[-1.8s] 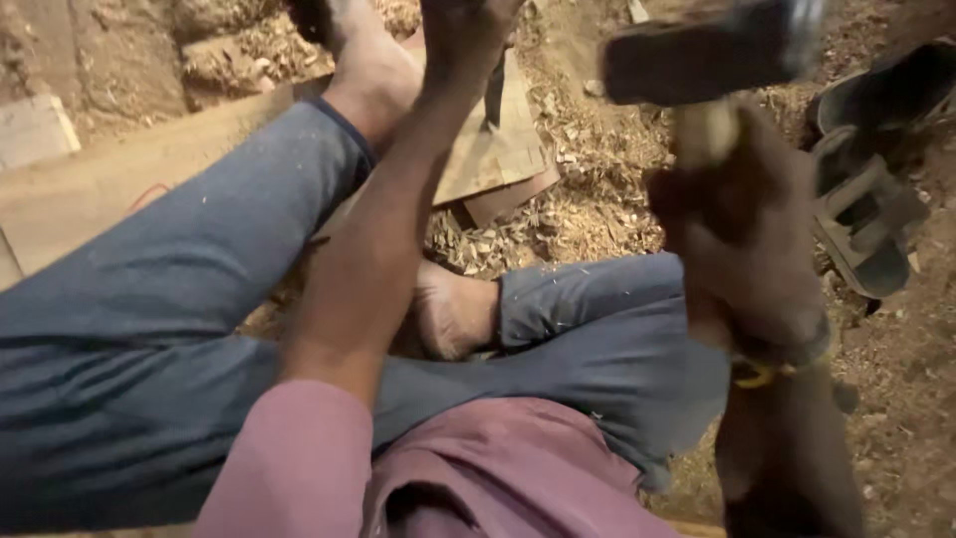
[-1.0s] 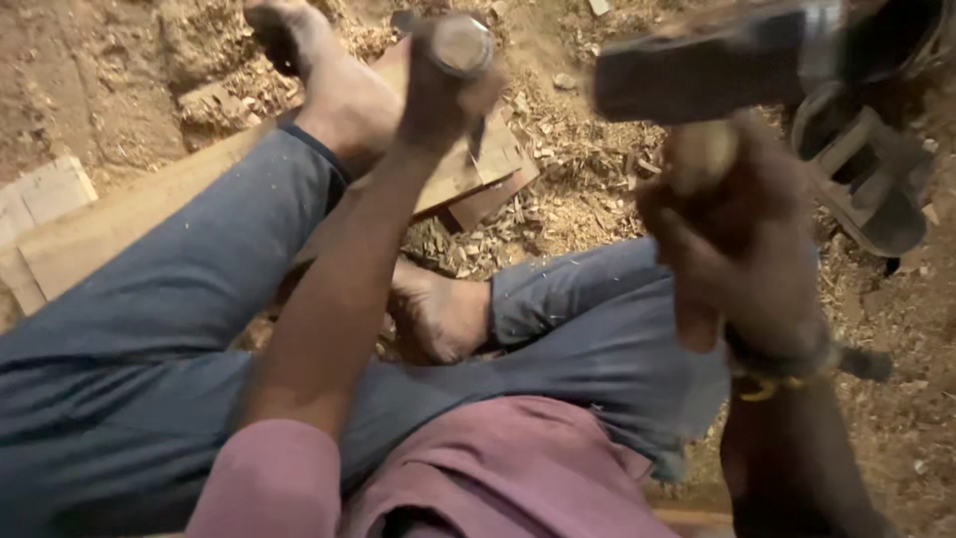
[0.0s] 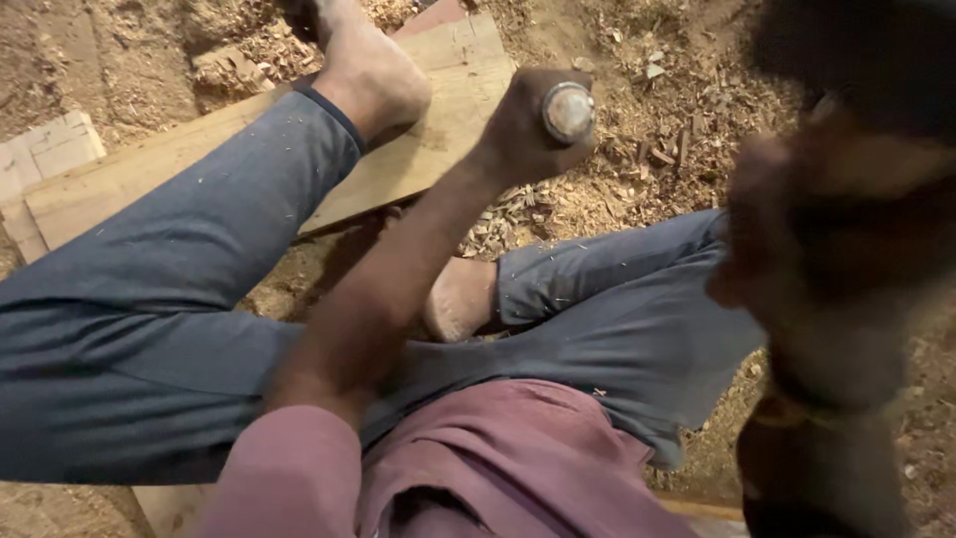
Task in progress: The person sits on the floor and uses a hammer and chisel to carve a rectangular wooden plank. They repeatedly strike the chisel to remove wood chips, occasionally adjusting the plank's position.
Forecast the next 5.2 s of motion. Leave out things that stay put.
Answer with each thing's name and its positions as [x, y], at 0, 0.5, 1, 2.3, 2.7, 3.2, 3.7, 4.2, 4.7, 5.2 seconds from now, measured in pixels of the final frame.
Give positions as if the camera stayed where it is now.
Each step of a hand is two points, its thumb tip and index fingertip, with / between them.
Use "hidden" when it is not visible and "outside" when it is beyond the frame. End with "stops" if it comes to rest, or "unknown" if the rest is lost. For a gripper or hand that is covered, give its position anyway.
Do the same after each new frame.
steel hammer with wooden handle: [866, 157] [744, 175] [857, 202] [676, 95] [648, 105] [722, 123] [790, 67] [751, 129] [817, 106] [666, 37]
chisel with metal-ringed handle: [553, 124] [519, 76] [537, 65] [537, 83] [536, 109] [517, 36] [528, 34] [551, 46] [532, 40] [490, 45]
left hand: [586, 135]/[574, 124] [556, 78]/[535, 26] [594, 64]/[590, 47] [575, 91]/[559, 45] [570, 127]/[556, 118] [556, 33]/[539, 10] [558, 43]/[550, 22] [586, 61]/[576, 10] [565, 51]/outside [538, 24]/outside
right hand: [712, 171]/[736, 148] [683, 219]/[728, 142] [743, 209]/[796, 160] [631, 166]/[670, 76] [638, 156]/[663, 119] [673, 199]/[702, 141] [706, 84]/[741, 22] [707, 67]/[741, 16] [715, 91]/[770, 43] [661, 86]/[677, 44]

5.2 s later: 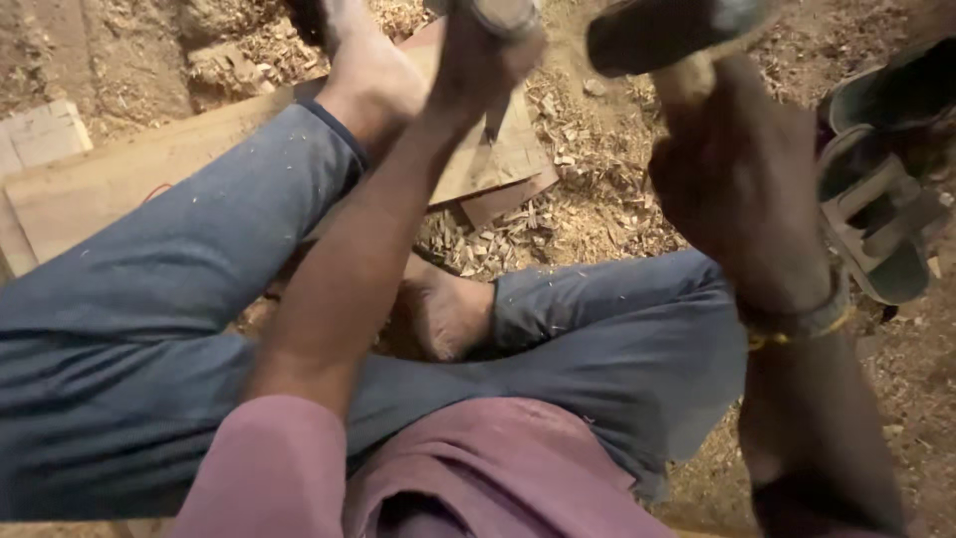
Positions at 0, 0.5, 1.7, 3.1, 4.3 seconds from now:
steel hammer with wooden handle: [683, 82] [648, 97] outside outside outside
chisel with metal-ringed handle: [499, 63] [517, 73] outside outside outside
left hand: [550, 45]/[540, 11] [568, 69]/[553, 35] outside outside outside
right hand: [674, 130]/[694, 92] [649, 144]/[670, 120] outside outside outside

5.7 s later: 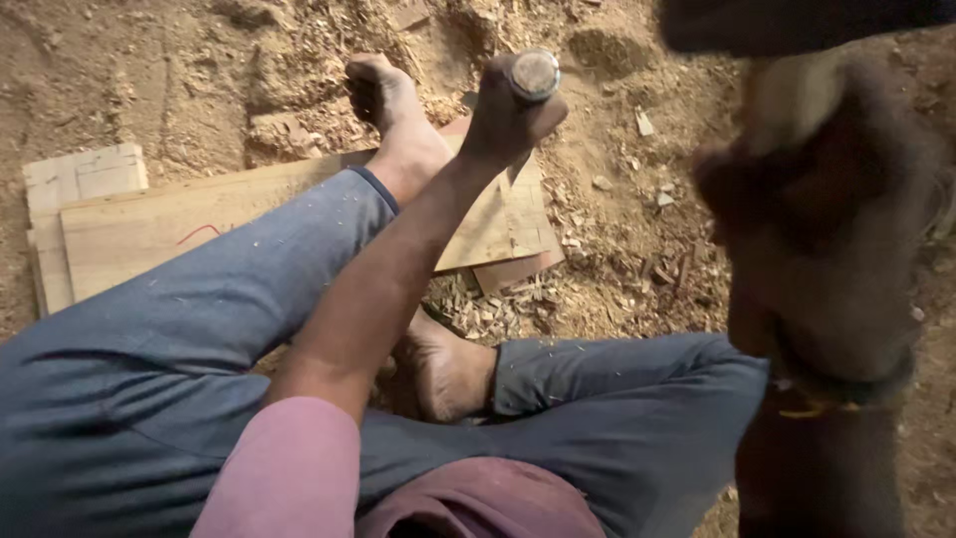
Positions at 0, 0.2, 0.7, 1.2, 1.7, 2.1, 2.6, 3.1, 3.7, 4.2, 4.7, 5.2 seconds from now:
steel hammer with wooden handle: [792, 97] [848, 136] [774, 192] [631, 274] [597, 328] stops
chisel with metal-ringed handle: [526, 112] [546, 144] [542, 153] [456, 94] [598, 215] [702, 190] [692, 208] [682, 224] [682, 224] [682, 224] [662, 214] [746, 165]
rectangular pale wooden plank: [269, 197] [269, 197] [269, 197] [269, 197] [269, 197] [269, 197] [238, 247] [285, 245] [256, 254] [241, 252] [353, 211] [291, 223]
left hand: [554, 95]/[544, 97] [574, 154]/[558, 140] [569, 160]/[555, 149] [472, 69]/[469, 90] [566, 373]/[533, 282] outside [266, 222]/[231, 182] [266, 214]/[263, 185] [234, 304]/[218, 266] [247, 306]/[242, 277] [191, 352]/[154, 337] [458, 146]/[438, 76]
right hand: [706, 166]/[751, 103] [702, 174]/[752, 139] [696, 219]/[729, 172] [604, 271]/[616, 269] [574, 298]/[578, 287] [707, 227]/[730, 232] outside [531, 220]/[556, 205] [564, 196]/[567, 187] [635, 249]/[644, 244] [635, 231]/[679, 224] [743, 194]/[748, 195]

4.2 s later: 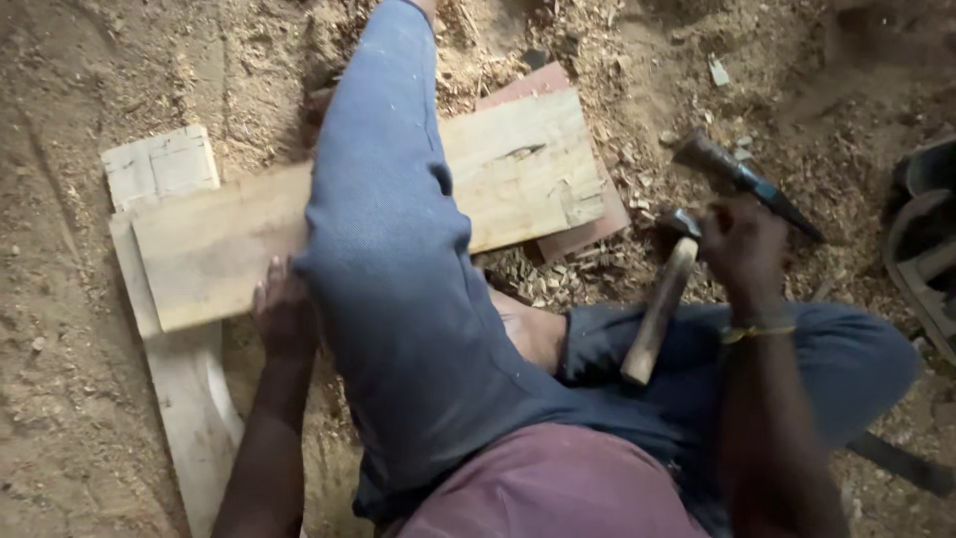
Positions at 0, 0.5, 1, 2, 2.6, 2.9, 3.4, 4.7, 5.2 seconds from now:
steel hammer with wooden handle: [668, 287] [668, 287] [668, 287] [661, 281] [876, 108] outside [922, 80] [790, 69] outside
chisel with metal-ringed handle: [747, 182] [729, 174] [838, 113] [600, 1] [615, 29] [604, 46] [596, 34] [559, 44] [618, 78]
rectangular pale wooden plank: [299, 232] [413, 188] [342, 193] stops
left hand: [307, 284]/[301, 257] [267, 327]/[233, 314] [521, 108]/[501, 33] [659, 1]/outside [664, 33]/[647, 27] [638, 48]/[624, 24] [635, 32]/[618, 4] [602, 24]/[603, 21] [654, 83]/[645, 74]
right hand: [703, 212]/[712, 206] [698, 194]/[747, 184] [833, 144]/[838, 145] [663, 282]/[699, 254] [810, 178]/[833, 145] [749, 24]/outside [845, 99]/outside [762, 142]/[818, 34] [916, 152]/outside

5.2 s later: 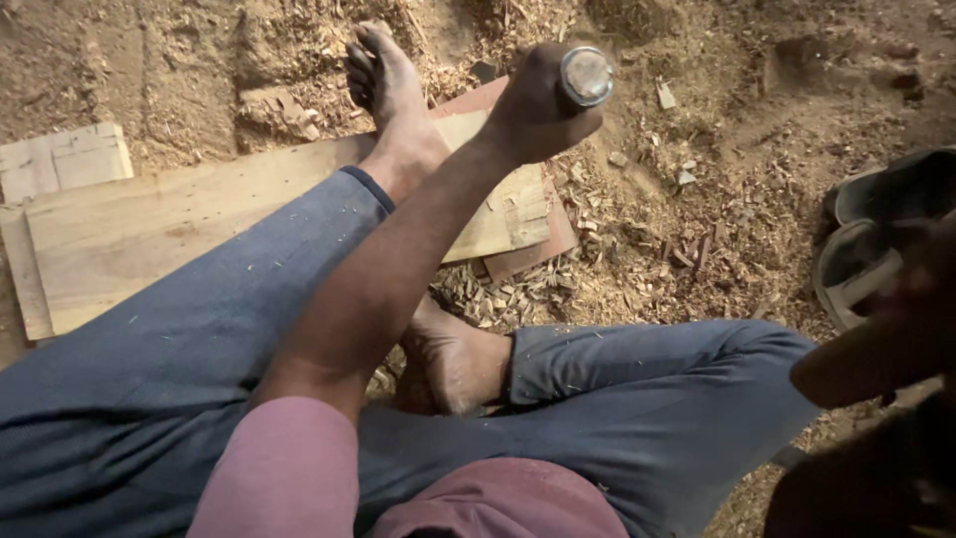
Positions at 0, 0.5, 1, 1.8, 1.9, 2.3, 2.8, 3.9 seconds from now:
steel hammer with wooden handle: [889, 347] [738, 130] [671, 172] [824, 229] [651, 129] [764, 186] [813, 265] [920, 303]
chisel with metal-ringed handle: [562, 102] [538, 123] [502, 74] [570, 116] [558, 132] [543, 146] [552, 128] [554, 146]
left hand: [597, 109]/[588, 100] [575, 137]/[557, 84] [538, 57]/[530, 57] [595, 135]/[581, 117] [589, 148]/[576, 136] [574, 156]/[558, 118] [583, 137]/[560, 105] [588, 157]/[571, 126]
right hand: [829, 208]/[955, 115] [706, 204]/[752, 119] [660, 231]/[704, 146] [743, 224]/[824, 143] [663, 188]/[684, 111] [667, 216]/[754, 100] [741, 312]/[835, 203] [813, 346]/[921, 244]

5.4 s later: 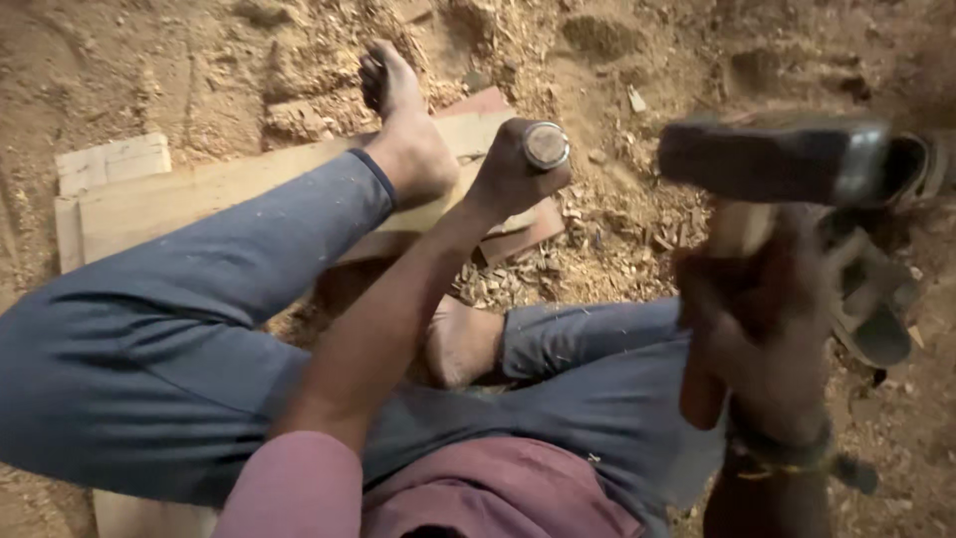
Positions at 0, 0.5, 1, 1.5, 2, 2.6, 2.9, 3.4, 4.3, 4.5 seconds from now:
steel hammer with wooden handle: [739, 227] [624, 200] [837, 271] [838, 283] [857, 286] [646, 160] [815, 156] [647, 175] [650, 149] [688, 147]
chisel with metal-ringed handle: [535, 160] [544, 180] [543, 182] [543, 185] [562, 199] [546, 162] [538, 172] [548, 189] [535, 178] [486, 124]
left hand: [562, 166]/[550, 161] [579, 192]/[574, 173] [571, 196]/[556, 175] [573, 200]/[562, 176] [583, 200]/[580, 172] [574, 180]/[561, 160] [567, 185]/[553, 173] [575, 200]/[561, 193] [568, 185]/[554, 177] [532, 120]/[519, 113]
right hand: [693, 275]/[748, 192] [626, 243]/[642, 179] [745, 301]/[805, 259] [779, 282]/[836, 234] [792, 328]/[850, 281] [640, 215]/[654, 159] [698, 248]/[722, 151] [641, 231]/[659, 170] [601, 167]/[617, 98] [666, 206]/[682, 144]

